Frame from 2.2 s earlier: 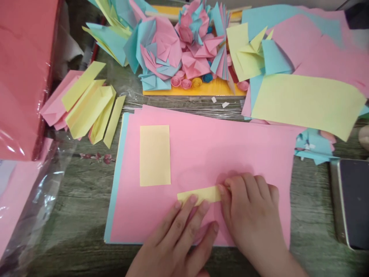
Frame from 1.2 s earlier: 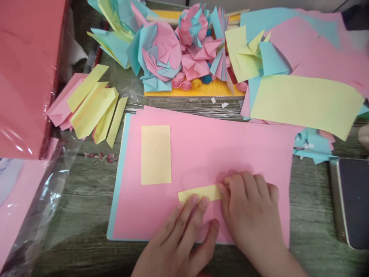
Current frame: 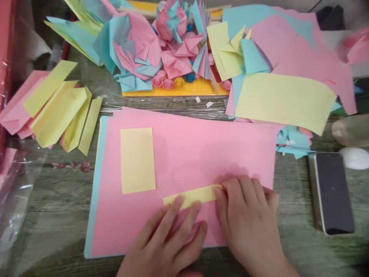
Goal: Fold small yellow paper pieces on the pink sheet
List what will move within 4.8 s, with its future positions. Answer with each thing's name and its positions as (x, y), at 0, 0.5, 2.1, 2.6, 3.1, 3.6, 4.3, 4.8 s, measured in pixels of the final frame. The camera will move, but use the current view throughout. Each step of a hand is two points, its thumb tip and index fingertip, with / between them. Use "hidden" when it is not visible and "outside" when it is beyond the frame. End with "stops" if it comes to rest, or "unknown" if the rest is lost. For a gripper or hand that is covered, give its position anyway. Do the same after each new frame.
folded yellow paper strip: (192, 197) (191, 198) (191, 198) (191, 198) (192, 195) (193, 197) (186, 210) (185, 214)
left hand: (202, 275)/(203, 224) (198, 265)/(202, 221) (205, 264)/(206, 217) (207, 259)/(206, 215) (198, 263)/(198, 218) (179, 252)/(178, 226) (179, 226)/(182, 213) (185, 232)/(188, 211)

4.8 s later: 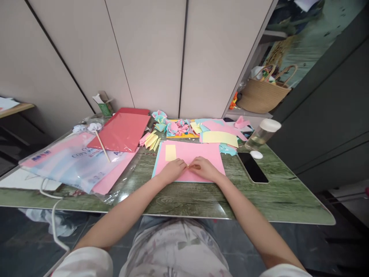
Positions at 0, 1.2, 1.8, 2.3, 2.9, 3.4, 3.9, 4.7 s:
folded yellow paper strip: (188, 167) (193, 164) (193, 167) (188, 164) (189, 166) (194, 172) (191, 171) (192, 169)
left hand: (189, 171)/(189, 165) (178, 158)/(179, 156) (189, 165)/(188, 165) (185, 161)/(186, 162) (185, 162)/(188, 163) (191, 174)/(194, 168) (190, 171)/(191, 163) (189, 172)/(190, 165)
right hand: (190, 168)/(189, 164) (202, 161)/(199, 158) (202, 165)/(201, 167) (200, 164)/(197, 160) (201, 161)/(197, 157) (196, 160)/(195, 155) (196, 161)/(193, 155) (192, 165)/(191, 156)

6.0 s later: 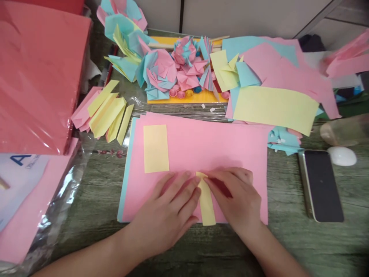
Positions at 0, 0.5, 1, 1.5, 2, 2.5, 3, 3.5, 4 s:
folded yellow paper strip: (206, 199) (206, 199) (204, 194) (204, 192) stops
left hand: (198, 220)/(201, 191) (197, 217)/(200, 190) (196, 214)/(198, 187) (195, 216)/(199, 185) (193, 210)/(199, 185) (194, 212)/(199, 184) unknown
right hand: (210, 178)/(207, 174) (210, 184)/(205, 179) (213, 183)/(207, 175) (212, 180)/(208, 163) (213, 187)/(200, 175) (212, 193)/(196, 181) (216, 190)/(202, 182) stops

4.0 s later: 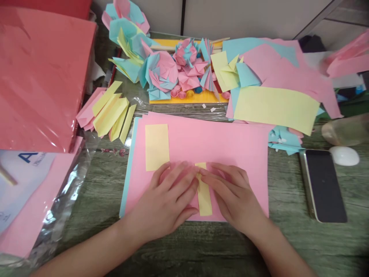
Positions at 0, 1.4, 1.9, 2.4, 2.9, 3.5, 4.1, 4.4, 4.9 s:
right hand: (216, 187)/(202, 179) (210, 190)/(198, 181) (210, 190)/(198, 181) (212, 187)/(201, 181) (218, 184)/(203, 176) (216, 187)/(203, 174) (208, 184)/(197, 180) (211, 186)/(201, 181) (219, 192)/(204, 186)

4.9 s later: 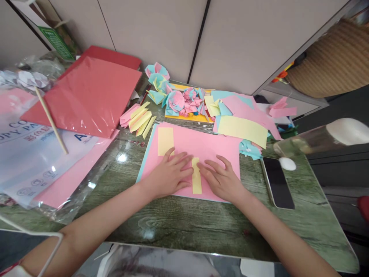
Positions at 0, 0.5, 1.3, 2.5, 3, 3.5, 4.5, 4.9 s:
folded yellow paper strip: (197, 176) (199, 170) stops
left hand: (193, 184)/(193, 170) (192, 181)/(197, 164) (191, 185)/(196, 177) (182, 195)/(194, 184) (183, 196)/(197, 186) (181, 198)/(195, 184) (185, 202)/(196, 190) (182, 200)/(195, 185)
right hand: (207, 175)/(198, 170) (214, 177)/(204, 167) (206, 182)/(201, 180) (201, 179)/(201, 177) stops

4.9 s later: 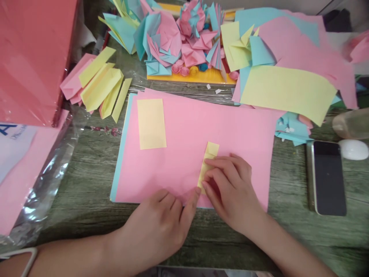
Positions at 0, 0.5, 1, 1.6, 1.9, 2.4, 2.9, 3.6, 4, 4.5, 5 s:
folded yellow paper strip: (208, 168) (207, 167) (207, 168) (208, 172) (208, 173) (204, 178) (222, 182) (210, 187) (210, 177) stops
left hand: (180, 212)/(199, 193) (180, 213)/(199, 195) (182, 214)/(199, 192) (190, 208)/(193, 198) (197, 206)/(207, 195) (194, 207)/(206, 203) (193, 211)/(208, 220) (186, 202)/(203, 200) (184, 196)/(197, 185) (182, 187)/(196, 177) (178, 197)/(193, 177)
right hand: (206, 182)/(206, 180) (206, 182)/(206, 180) (208, 184)/(209, 178) (220, 181)/(217, 180) (221, 178)/(217, 154) (229, 183)/(230, 163) (239, 185)/(251, 148) (226, 198)/(220, 190) (241, 182)/(232, 178) (227, 175)/(229, 175) (230, 170)/(232, 171)

